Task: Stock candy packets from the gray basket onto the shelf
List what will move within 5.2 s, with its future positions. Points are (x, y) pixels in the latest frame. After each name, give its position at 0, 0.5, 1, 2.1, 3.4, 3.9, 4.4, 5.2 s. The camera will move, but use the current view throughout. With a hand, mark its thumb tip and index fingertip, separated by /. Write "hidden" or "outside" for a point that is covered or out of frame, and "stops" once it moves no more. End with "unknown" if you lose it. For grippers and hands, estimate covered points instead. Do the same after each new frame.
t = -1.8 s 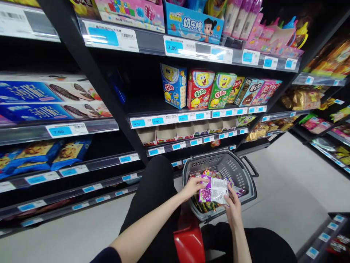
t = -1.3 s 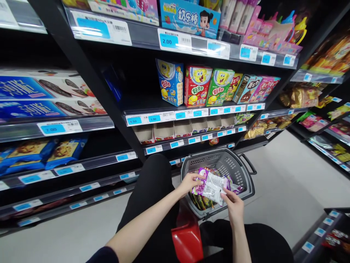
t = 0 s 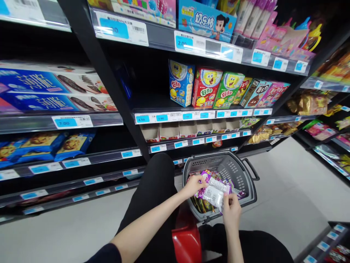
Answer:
left hand: (208, 185)/(205, 186) (202, 187)/(210, 179) (206, 182)/(204, 184) (210, 191)/(209, 170) (209, 186)/(207, 193) (205, 178)/(207, 195) (208, 190)/(209, 185) (207, 187)/(205, 176)
right hand: (226, 194)/(226, 200) (229, 199)/(229, 192) (227, 195)/(227, 202) (225, 198)/(228, 187) (228, 197)/(228, 199) (229, 198)/(227, 203) (227, 199)/(231, 192) (229, 198)/(233, 189)

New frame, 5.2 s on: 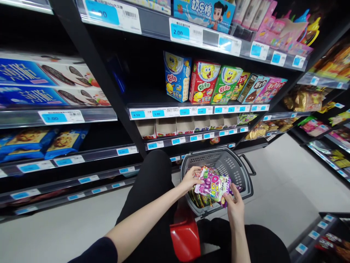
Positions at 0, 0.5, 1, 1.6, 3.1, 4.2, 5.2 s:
purple grape candy packet: (212, 185) (226, 182) hidden hidden hidden hidden hidden
purple grape candy packet: hidden hidden hidden hidden (234, 120) (206, 191) (213, 181)
left hand: (205, 183)/(203, 172) (202, 183)/(204, 183) (204, 171)/(206, 171) unknown
right hand: (226, 193)/(230, 185) (231, 181)/(230, 179) unknown

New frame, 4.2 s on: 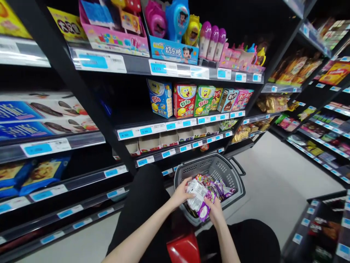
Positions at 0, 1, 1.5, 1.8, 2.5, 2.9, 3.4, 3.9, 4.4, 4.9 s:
purple grape candy packet: (199, 198) (206, 188) (205, 192) (205, 193) (208, 185) (206, 192) (207, 190) (209, 190) (209, 192) (205, 195)
left hand: (196, 196)/(195, 180) (197, 185)/(197, 176) (199, 191)/(201, 186) (198, 189)/(199, 191) (196, 189)/(199, 185) (199, 188)/(192, 194) (204, 196)/(206, 188) (202, 192)/(200, 178) (201, 191)/(202, 187) (199, 189)/(198, 188)
right hand: (205, 197)/(206, 191) (216, 193)/(218, 187) (216, 195)/(216, 194) (215, 194)/(216, 197) (219, 196)/(219, 192) (218, 194)/(223, 203) (205, 198)/(203, 201) (219, 196)/(225, 183) (219, 194)/(219, 196) (216, 193)/(217, 194)

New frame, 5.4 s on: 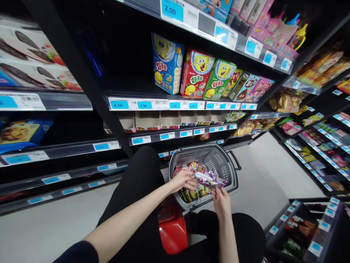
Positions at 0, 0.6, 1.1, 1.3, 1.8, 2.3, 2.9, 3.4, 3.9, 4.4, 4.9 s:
purple grape candy packet: (206, 179) (203, 185) (203, 183) (203, 184) (204, 181) (202, 182) (201, 185) (201, 193) (201, 190) (198, 182) (200, 184)
left hand: (195, 178)/(197, 179) (196, 177)/(188, 183) (195, 177)/(195, 177) (193, 180)/(195, 172) (192, 179)/(194, 178) (193, 177)/(194, 171) (194, 175)/(193, 177) (195, 173)/(189, 180) (194, 174)/(196, 175) (189, 168)/(189, 174) (191, 169)/(192, 177)
right hand: (216, 187)/(216, 188) (215, 187)/(215, 193) (220, 188)/(217, 187) (215, 189)/(218, 184) (216, 189)/(217, 188) (213, 190)/(215, 190) (213, 188)/(213, 187) (214, 185)/(212, 187) (216, 184)/(213, 183) (207, 184)/(207, 180) (208, 186)/(208, 183)

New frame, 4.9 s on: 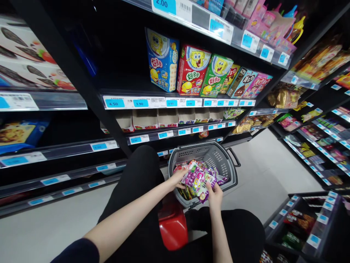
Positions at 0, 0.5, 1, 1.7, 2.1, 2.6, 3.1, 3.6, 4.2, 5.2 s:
purple grape candy packet: (199, 181) (197, 178) (200, 181) (199, 184) (199, 184) (200, 184) (199, 181) (200, 183) (221, 176) hidden
left hand: (190, 167)/(190, 174) (191, 174)/(191, 167) (196, 180)/(199, 172) (196, 182)/(196, 178) (197, 183)/(195, 182) (195, 175)/(197, 179) (195, 185)/(196, 169) (195, 172)/(197, 173) (189, 168)/(190, 170) (219, 137)/(219, 135)
right hand: (207, 183)/(207, 180) (211, 187)/(207, 183) (206, 186)/(209, 177) (202, 185)/(204, 182) (201, 186)/(204, 180) (202, 185)/(204, 182) (209, 192)/(214, 173) (208, 188)/(206, 180) (225, 177)/(224, 177) (215, 173)/(213, 171)

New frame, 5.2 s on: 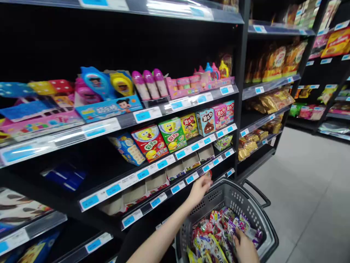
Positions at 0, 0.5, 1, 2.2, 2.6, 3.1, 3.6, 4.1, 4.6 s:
green candy packet: (223, 142) (228, 139) (244, 172) outside (189, 262) outside outside outside outside
left hand: (211, 185)/(212, 181) (224, 138)/(224, 137) (230, 178)/(234, 175) outside/(190, 251) outside/(190, 231) outside/(197, 247) (191, 256)/(191, 256) outside/(191, 252) (191, 253)/(187, 262)
right hand: (236, 234)/(234, 230) (238, 233)/(235, 230) (250, 214)/(236, 203) outside/(193, 261) (208, 262)/(218, 242) outside/(217, 253) (212, 260)/outside outside/(223, 258) (219, 262)/outside

